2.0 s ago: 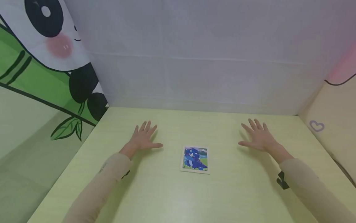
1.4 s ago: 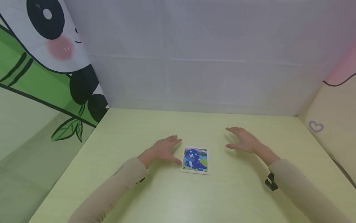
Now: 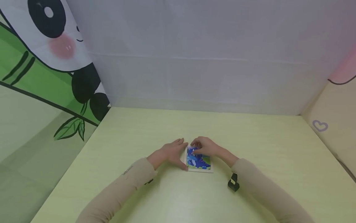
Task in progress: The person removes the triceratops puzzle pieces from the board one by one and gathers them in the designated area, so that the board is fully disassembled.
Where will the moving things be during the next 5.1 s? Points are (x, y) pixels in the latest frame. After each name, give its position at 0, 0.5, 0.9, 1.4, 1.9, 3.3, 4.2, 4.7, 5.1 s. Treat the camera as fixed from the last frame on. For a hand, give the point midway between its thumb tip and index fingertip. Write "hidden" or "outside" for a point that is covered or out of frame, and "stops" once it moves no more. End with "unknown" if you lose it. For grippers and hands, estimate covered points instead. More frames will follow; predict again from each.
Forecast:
blue and pale sky corner puzzle piece: (191, 151) (191, 150) (191, 150) (192, 149) (192, 149) (202, 147) (222, 146) stops
right hand: (187, 149) (186, 150) (187, 150) (186, 149) (186, 150) (198, 146) (219, 146) stops

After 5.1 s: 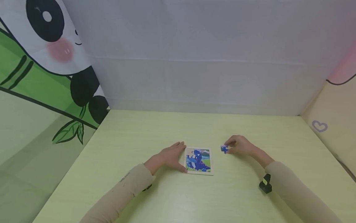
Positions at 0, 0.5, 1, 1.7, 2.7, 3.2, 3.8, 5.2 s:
blue triceratops frill edge puzzle piece: (198, 153) (198, 153) (198, 153) (198, 153) (198, 152) (198, 152) (197, 151) (225, 147)
right hand: (221, 148) (218, 146) (202, 148) (194, 153) (194, 153) (193, 152) (193, 152) (222, 147)

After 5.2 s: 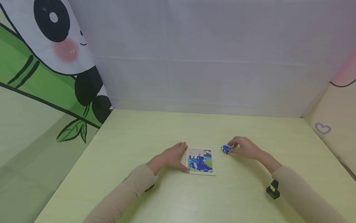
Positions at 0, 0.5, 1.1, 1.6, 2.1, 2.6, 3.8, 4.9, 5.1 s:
blue triceratops frill edge puzzle piece: (226, 148) (237, 149) stops
right hand: (224, 148) (235, 149) (234, 150) (232, 148) (215, 148) (203, 153) stops

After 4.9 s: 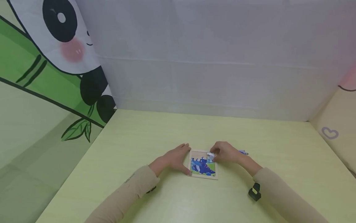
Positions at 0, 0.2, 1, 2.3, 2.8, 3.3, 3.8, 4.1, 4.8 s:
gray-blue landscape corner puzzle piece: (210, 157) (211, 157) (228, 151) (253, 155) stops
right hand: (206, 156) (206, 156) (224, 150) (248, 154) (249, 154) (244, 151) (214, 153) (199, 157) (189, 161)

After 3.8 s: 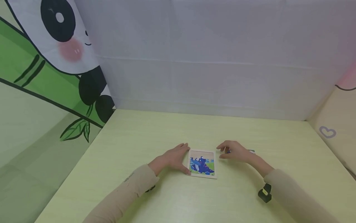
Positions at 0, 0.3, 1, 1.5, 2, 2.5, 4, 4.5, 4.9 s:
light blue triceratops face edge puzzle piece: (195, 162) (195, 162) (194, 161) (195, 161) (195, 161) (205, 158) (231, 162) (230, 161) hidden
right hand: (213, 152) (198, 156) (188, 161) (188, 161) (189, 162) (199, 158) (226, 162) (225, 160) (211, 157)

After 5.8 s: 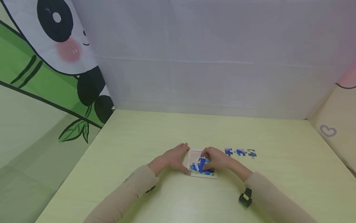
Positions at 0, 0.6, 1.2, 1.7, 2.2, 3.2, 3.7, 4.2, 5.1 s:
dark blue triceratops body puzzle piece: (202, 162) (203, 161) (203, 161) (212, 157) (232, 157) (243, 162) (243, 163) (243, 164) hidden
right hand: (196, 162) (197, 161) (197, 161) (208, 156) (226, 156) (239, 161) (238, 162) (233, 155) (204, 159)

